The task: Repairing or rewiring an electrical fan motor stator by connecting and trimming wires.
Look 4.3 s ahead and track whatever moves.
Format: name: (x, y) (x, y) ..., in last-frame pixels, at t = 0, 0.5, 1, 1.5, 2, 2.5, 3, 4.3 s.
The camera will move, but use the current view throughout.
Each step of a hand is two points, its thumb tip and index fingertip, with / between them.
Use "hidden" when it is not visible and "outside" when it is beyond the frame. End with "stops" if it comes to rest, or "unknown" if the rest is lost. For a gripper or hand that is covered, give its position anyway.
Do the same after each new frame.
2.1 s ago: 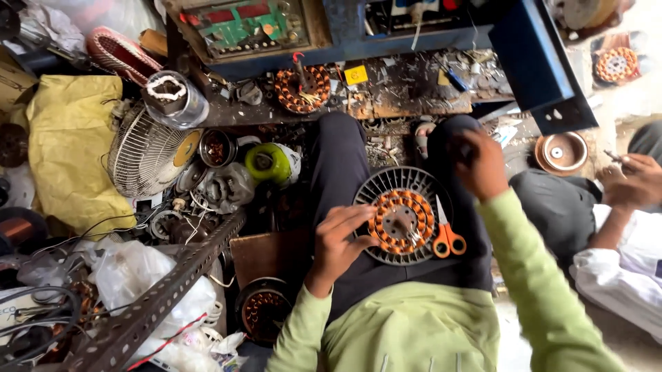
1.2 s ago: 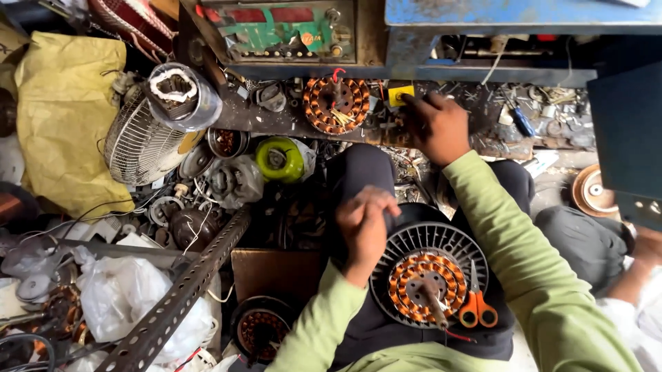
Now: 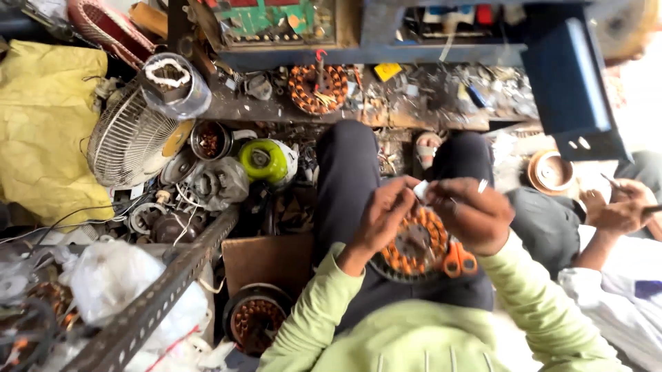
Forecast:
small white insulation paper piece: (421, 190) (438, 334) (435, 353) (435, 345) (446, 338) (443, 328) (446, 334) (429, 333)
left hand: (413, 195)/(421, 200) (438, 344)/(431, 335) (443, 365)/(427, 361) (437, 354)/(427, 355) (454, 352)/(443, 346) (455, 356)/(448, 331) (446, 345)/(439, 337) (431, 329)/(419, 330)
right hand: (440, 198)/(438, 197) (434, 344)/(441, 328) (433, 354)/(445, 351) (431, 347)/(455, 333) (437, 336)/(438, 328) (446, 324)/(449, 326) (438, 330)/(441, 328) (463, 340)/(471, 331)

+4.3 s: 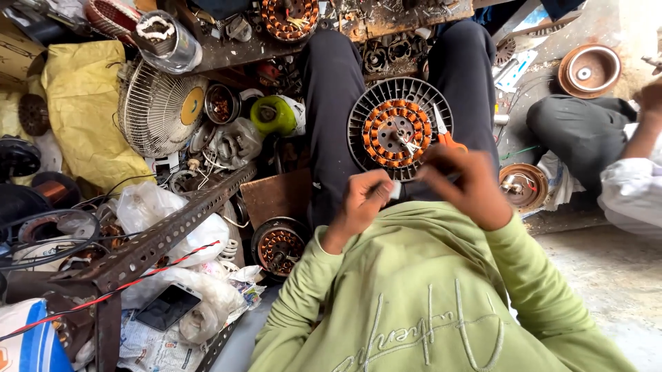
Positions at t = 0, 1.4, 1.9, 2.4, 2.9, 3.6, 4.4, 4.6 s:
orange-handled scissors: (445, 138) (414, 203) (409, 194) (413, 192) (425, 188) (444, 176) (431, 193) (434, 189)
small white insulation paper piece: (394, 190) (382, 169) (377, 168) (378, 167) (384, 169) (393, 176) stops
left hand: (391, 183)/(388, 193) (376, 166)/(385, 171) (371, 164)/(380, 168) (371, 164)/(381, 168) (377, 166)/(387, 172) (388, 170)/(397, 184) (400, 182)/(403, 186) (396, 179)/(404, 187)
right hand: (421, 181)/(426, 170) (409, 227)/(394, 200) (401, 218)/(394, 187) (406, 214)/(401, 182) (426, 205)/(416, 177) (451, 192)/(438, 164) (432, 214)/(428, 190) (433, 204)/(434, 180)

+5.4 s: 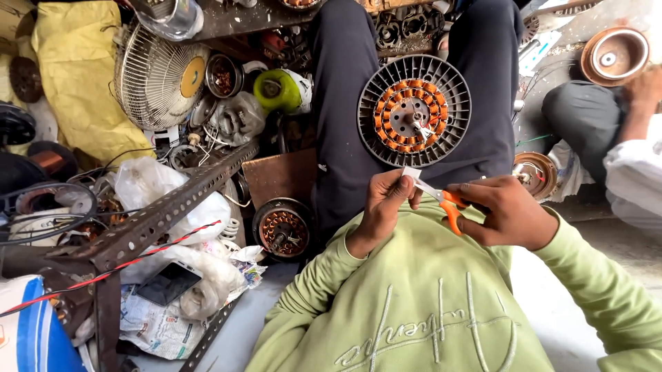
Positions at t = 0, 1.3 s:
left hand: (406, 177)/(411, 198) (396, 164)/(410, 178)

